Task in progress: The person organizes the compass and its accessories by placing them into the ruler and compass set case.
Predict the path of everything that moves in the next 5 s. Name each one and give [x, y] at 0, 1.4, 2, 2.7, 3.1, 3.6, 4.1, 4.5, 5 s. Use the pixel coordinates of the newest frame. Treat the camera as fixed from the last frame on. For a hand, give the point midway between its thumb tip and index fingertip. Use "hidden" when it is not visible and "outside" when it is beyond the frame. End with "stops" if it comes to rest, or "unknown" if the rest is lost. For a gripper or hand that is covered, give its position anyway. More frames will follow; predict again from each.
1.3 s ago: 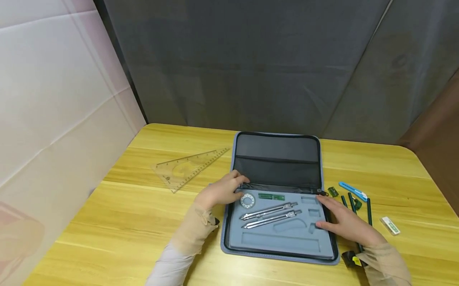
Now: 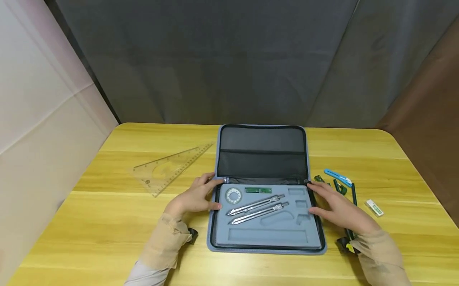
dark green pencil: [340, 214] [340, 214] [340, 219] [336, 206] [316, 207] [290, 220] [273, 224] [270, 228] [268, 231]

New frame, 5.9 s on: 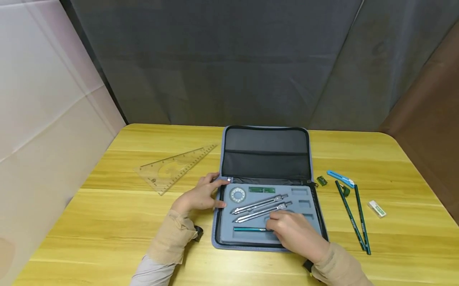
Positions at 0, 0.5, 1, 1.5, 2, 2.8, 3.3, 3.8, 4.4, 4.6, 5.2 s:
right hand: [261, 229] [263, 231] [264, 232] [266, 232] [274, 223] [307, 204] [327, 200] [335, 204] [336, 209] stops

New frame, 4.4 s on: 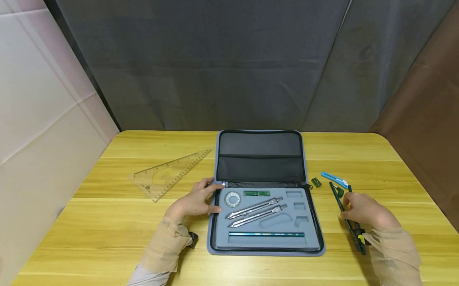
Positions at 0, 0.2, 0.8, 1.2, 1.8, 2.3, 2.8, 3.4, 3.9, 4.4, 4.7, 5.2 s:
dark green pencil: [345, 217] [345, 217] [344, 217] [343, 216] [344, 216] [343, 210] [335, 207] [326, 206] [319, 209] [300, 213] [288, 222] [274, 229]
right hand: [331, 210] [331, 210] [330, 211] [331, 211] [332, 211] [332, 206] [324, 206] [318, 207] [308, 209] [291, 214] [280, 221] [266, 229]

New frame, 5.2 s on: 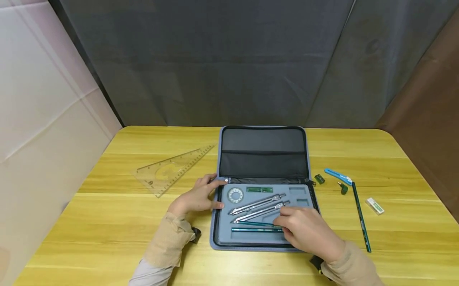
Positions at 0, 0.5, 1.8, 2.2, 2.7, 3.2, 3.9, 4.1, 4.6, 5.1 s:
dark green pencil: [278, 226] [270, 231] stops
right hand: [269, 226] [263, 232] [262, 233] [262, 234] [265, 234] [263, 235] [276, 223] [282, 217] [308, 199] [328, 196]

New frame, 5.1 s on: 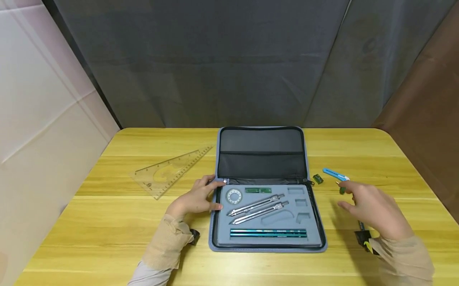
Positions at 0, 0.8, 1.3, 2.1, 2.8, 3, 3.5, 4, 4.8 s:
dark green pencil: [359, 217] [359, 217] [359, 217] [359, 216] [359, 215] [359, 215] [359, 215] [359, 215] [359, 206]
right hand: [326, 195] [341, 200] [342, 203] [344, 211] [347, 211] [349, 211] [349, 210] [348, 211] [349, 204]

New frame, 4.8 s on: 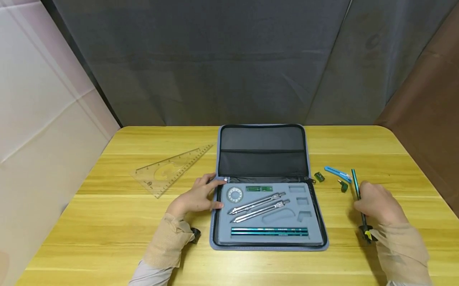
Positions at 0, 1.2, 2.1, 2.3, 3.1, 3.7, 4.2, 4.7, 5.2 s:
dark green pencil: [361, 205] [338, 197] [312, 205] [307, 207] [301, 211] [290, 219] [285, 224] [279, 229] [274, 236]
right hand: [350, 202] [324, 192] [300, 202] [295, 205] [290, 209] [281, 217] [276, 222] [270, 227] [265, 232]

